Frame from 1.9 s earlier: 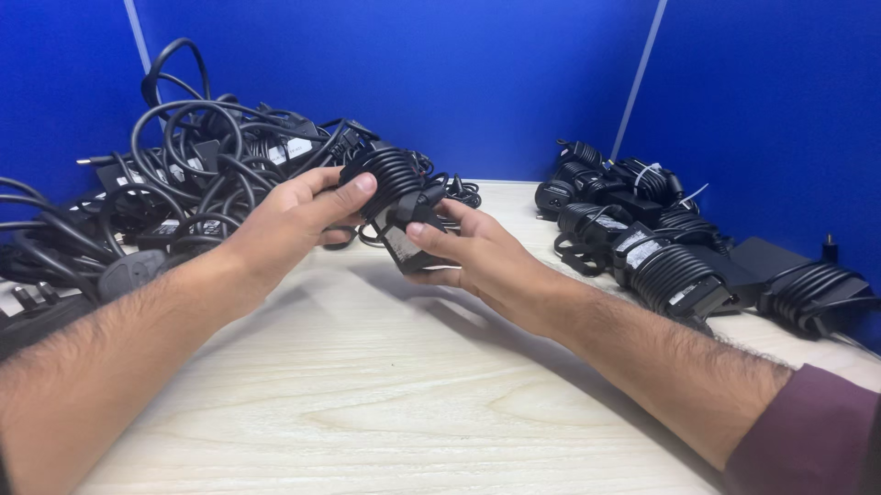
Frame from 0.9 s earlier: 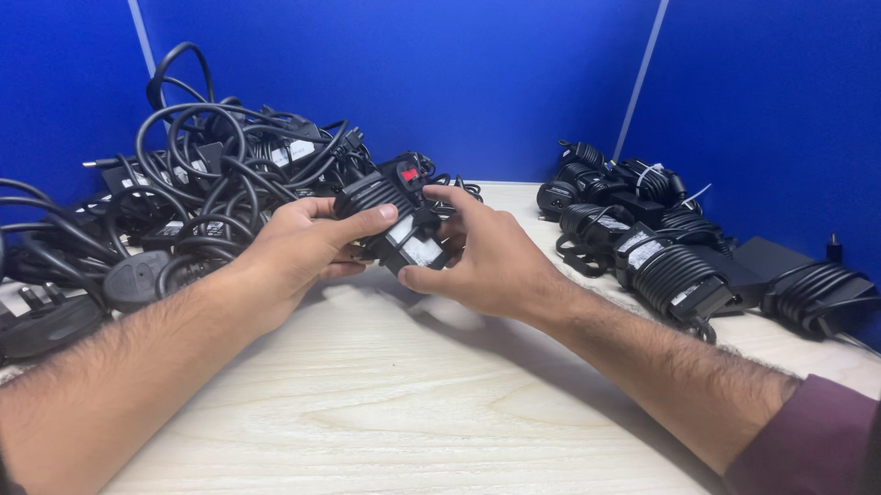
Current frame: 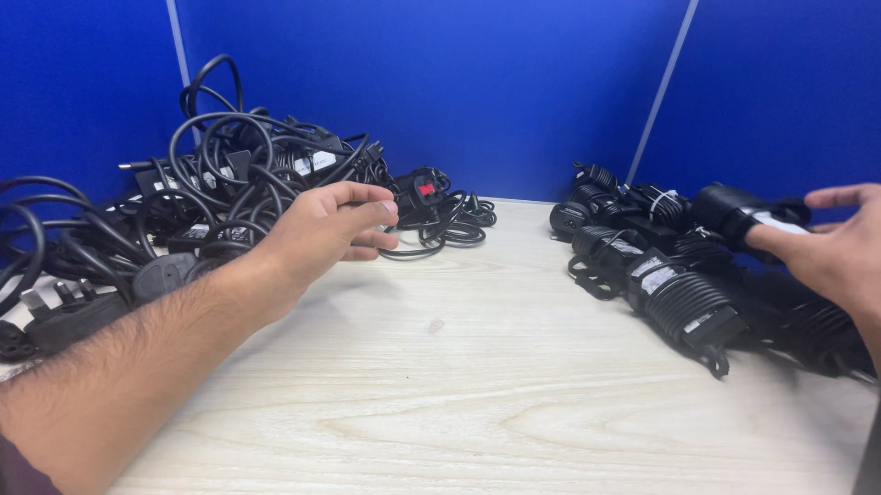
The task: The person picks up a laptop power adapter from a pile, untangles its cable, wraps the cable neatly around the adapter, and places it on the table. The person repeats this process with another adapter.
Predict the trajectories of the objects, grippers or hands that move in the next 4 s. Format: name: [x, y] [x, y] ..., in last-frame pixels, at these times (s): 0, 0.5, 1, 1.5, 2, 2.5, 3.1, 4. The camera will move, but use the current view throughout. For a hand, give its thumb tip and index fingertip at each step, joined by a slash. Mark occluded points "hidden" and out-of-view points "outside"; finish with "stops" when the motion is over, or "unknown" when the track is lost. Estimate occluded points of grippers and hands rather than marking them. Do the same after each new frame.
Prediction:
black power adapter with neatly coiled cable and strap: [757, 223] [748, 241] [762, 244] stops
black power adapter with white name sticker and cable: [182, 176] [182, 176] [182, 176] [182, 176] [182, 176] [165, 185] [117, 156] hidden
looped thick black mains cord: [231, 176] [231, 176] [266, 226] [240, 206] stops
left hand: [393, 209]/[395, 207] [389, 211]/[393, 210] [282, 136]/[286, 130] [39, 91]/[74, 101] [167, 193]/[112, 167] [179, 191]/[126, 178] [111, 142]/[84, 125] outside/[13, 53]
right hand: [753, 231]/[819, 201] [745, 255]/[797, 233] [483, 265]/[479, 244] [436, 265]/[427, 258] [425, 273]/[418, 271] stops

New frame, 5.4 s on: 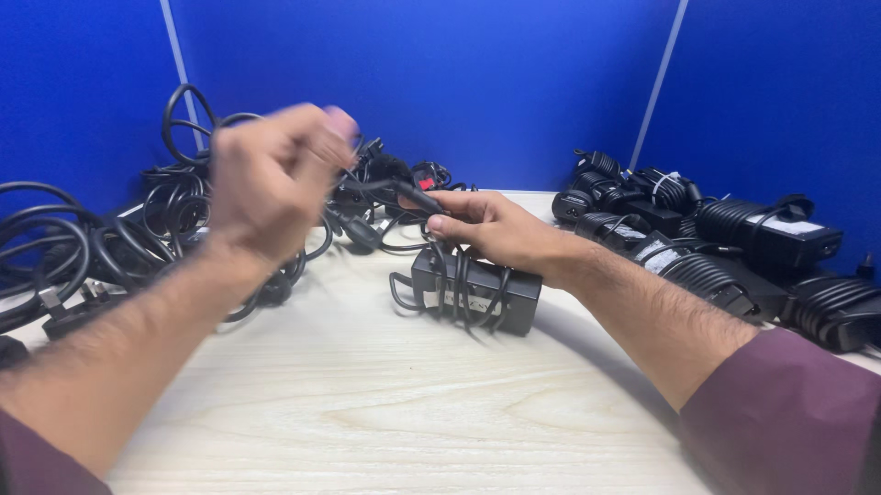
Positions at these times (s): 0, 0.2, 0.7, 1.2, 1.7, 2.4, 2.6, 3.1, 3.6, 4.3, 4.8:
black power adapter with white name sticker and cable: [476, 292] [476, 290] [471, 290] [471, 290] [474, 287] [483, 287] [484, 286] [488, 290] [485, 285] [494, 230] [489, 229]
looped thick black mains cord: [238, 205] [238, 205] [238, 205] [247, 198] [249, 198] [260, 189] stops
left hand: [336, 134]/[336, 166] [152, 85]/[186, 119] [193, 133]/[201, 141] [180, 125]/[200, 134] [187, 105]/[183, 101] [455, 304]/[454, 228] [456, 298]/[454, 231] [439, 297]/[446, 249] [407, 252]/[423, 218] [373, 230]/[382, 193] [443, 225]/[438, 236]
right hand: [428, 221]/[407, 206] [430, 221]/[413, 201] [426, 226]/[412, 205] [422, 225]/[406, 214] [442, 231]/[421, 212] [462, 216]/[448, 232] [465, 219]/[457, 243] [499, 191]/[508, 186] [458, 252]/[446, 263] [507, 193]/[464, 214] [480, 178]/[458, 209]

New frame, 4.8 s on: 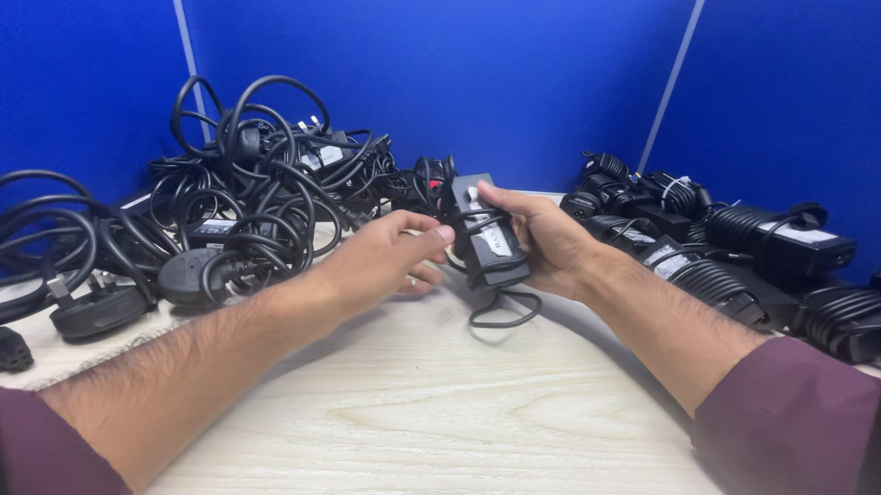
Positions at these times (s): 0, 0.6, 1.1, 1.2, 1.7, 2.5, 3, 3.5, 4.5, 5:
black power adapter with white name sticker and cable: [487, 231] [474, 250] [446, 260] [439, 253] [405, 199] [404, 194] [396, 198] [415, 227] [462, 194] [526, 184]
left hand: [443, 226]/[437, 237] [408, 231]/[410, 207] [426, 213]/[437, 233] [410, 207]/[423, 226] [369, 167]/[374, 176] [360, 161]/[368, 174] [335, 151]/[365, 174] [370, 163]/[390, 176] [400, 187]/[395, 192] [334, 169]/[354, 174]
right hand: [480, 181]/[457, 211] [479, 225]/[456, 196] [433, 243]/[400, 189] [424, 260]/[410, 189] [436, 238]/[429, 205] [421, 209]/[437, 169] [450, 215]/[430, 184] [457, 167]/[434, 188] [463, 181]/[443, 192] [501, 171]/[505, 183]

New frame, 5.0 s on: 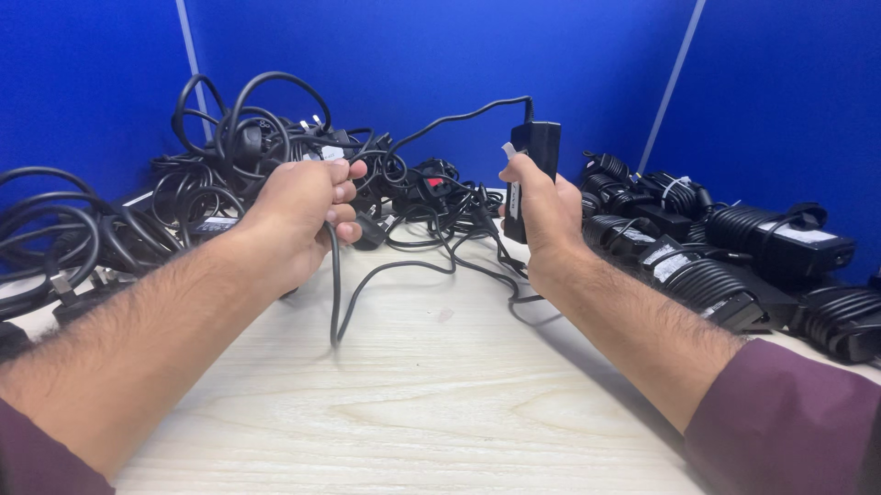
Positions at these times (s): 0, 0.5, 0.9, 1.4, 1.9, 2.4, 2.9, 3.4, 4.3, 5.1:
black power adapter with white name sticker and cable: [531, 182] [570, 197] [512, 198] [458, 212] [463, 221] [473, 226] [451, 225] [468, 227] [465, 223] [468, 218]
left hand: [340, 168]/[360, 172] [395, 247]/[407, 275] [394, 167]/[404, 161] [415, 148]/[398, 132] [416, 191]/[434, 196] [391, 199]/[410, 189] [390, 212]/[401, 198] [387, 202]/[406, 208] [445, 296]/[442, 202] [417, 215]/[422, 228]
right hand: [506, 169]/[510, 181] [553, 174]/[555, 184] [504, 168]/[495, 173] [423, 197]/[429, 174] [415, 229]/[451, 199] [421, 221]/[442, 197] [435, 213]/[425, 200] [460, 193]/[452, 196] [463, 164]/[433, 216] [429, 218]/[443, 172]

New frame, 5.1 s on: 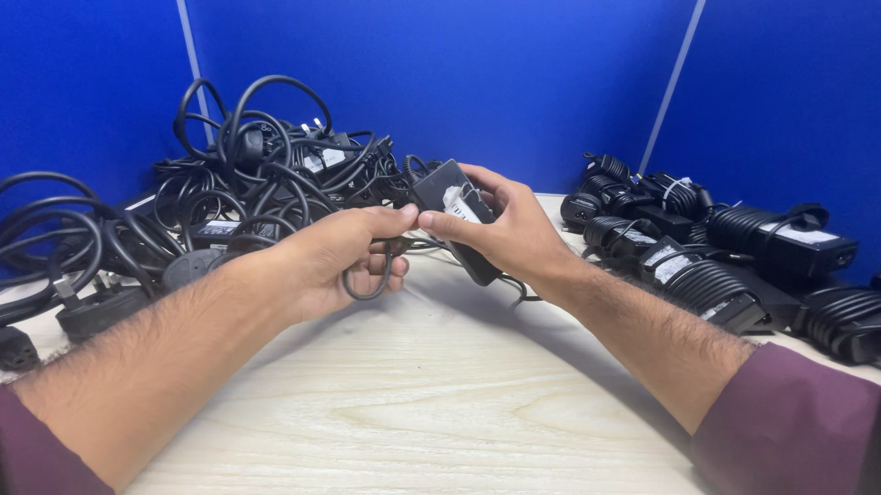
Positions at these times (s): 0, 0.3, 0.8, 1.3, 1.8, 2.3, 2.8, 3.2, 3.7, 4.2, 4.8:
black power adapter with white name sticker and cable: [463, 220] [464, 220] [463, 233] [451, 234] [457, 249] [449, 224] [446, 220] [453, 214] [457, 236] [452, 231] [450, 232]
left hand: [412, 216]/[417, 230] [425, 276]/[432, 235] [423, 238]/[427, 231] [411, 223]/[419, 242] [436, 243]/[432, 264] [437, 248]/[424, 257] [426, 252]/[412, 251] [439, 242]/[416, 230] [424, 243]/[409, 235] [418, 234]/[415, 235] [429, 251]/[419, 252]
right hand: [424, 220]/[438, 173] [425, 212]/[451, 177] [456, 206]/[442, 226] [427, 215]/[417, 211] [429, 233]/[418, 214] [424, 232]/[433, 170] [423, 241]/[435, 178] [428, 226]/[453, 213] [424, 234]/[440, 215] [418, 215]/[432, 215] [418, 228]/[450, 207]

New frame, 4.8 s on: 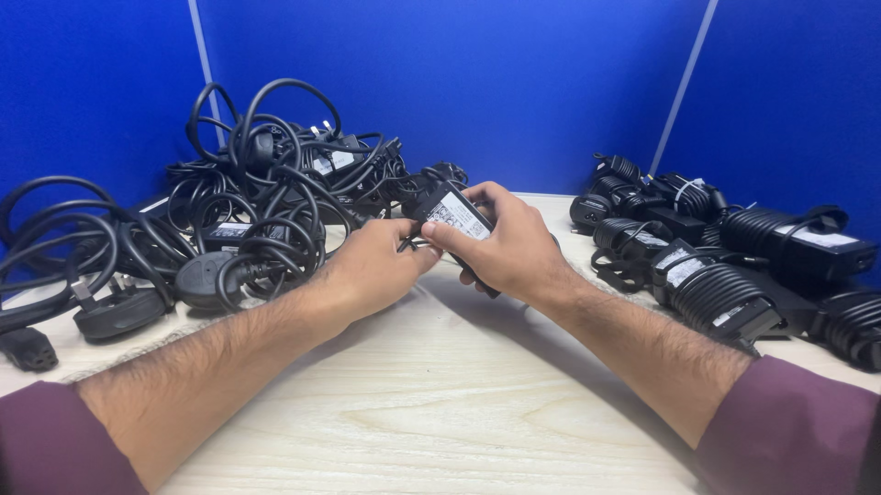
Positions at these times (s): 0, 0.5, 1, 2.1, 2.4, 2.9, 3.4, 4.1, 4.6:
black power adapter with white name sticker and cable: [458, 234] [453, 219] [464, 235] [442, 233] [443, 231] [448, 220] [462, 196] [463, 205] [447, 212]
left hand: [438, 252]/[427, 253] [427, 209]/[441, 242] [420, 210]/[430, 243] [440, 246]/[423, 269] [436, 242]/[430, 251] [432, 231]/[436, 222] [418, 192]/[443, 184] [432, 198]/[429, 220] [409, 191]/[428, 223]
right hand: [427, 230]/[459, 209] [425, 245]/[457, 200] [443, 233]/[439, 248] [446, 266]/[450, 222] [437, 264]/[450, 223] [432, 249]/[458, 197] [446, 219]/[484, 139] [440, 233]/[467, 153] [421, 238]/[431, 213]

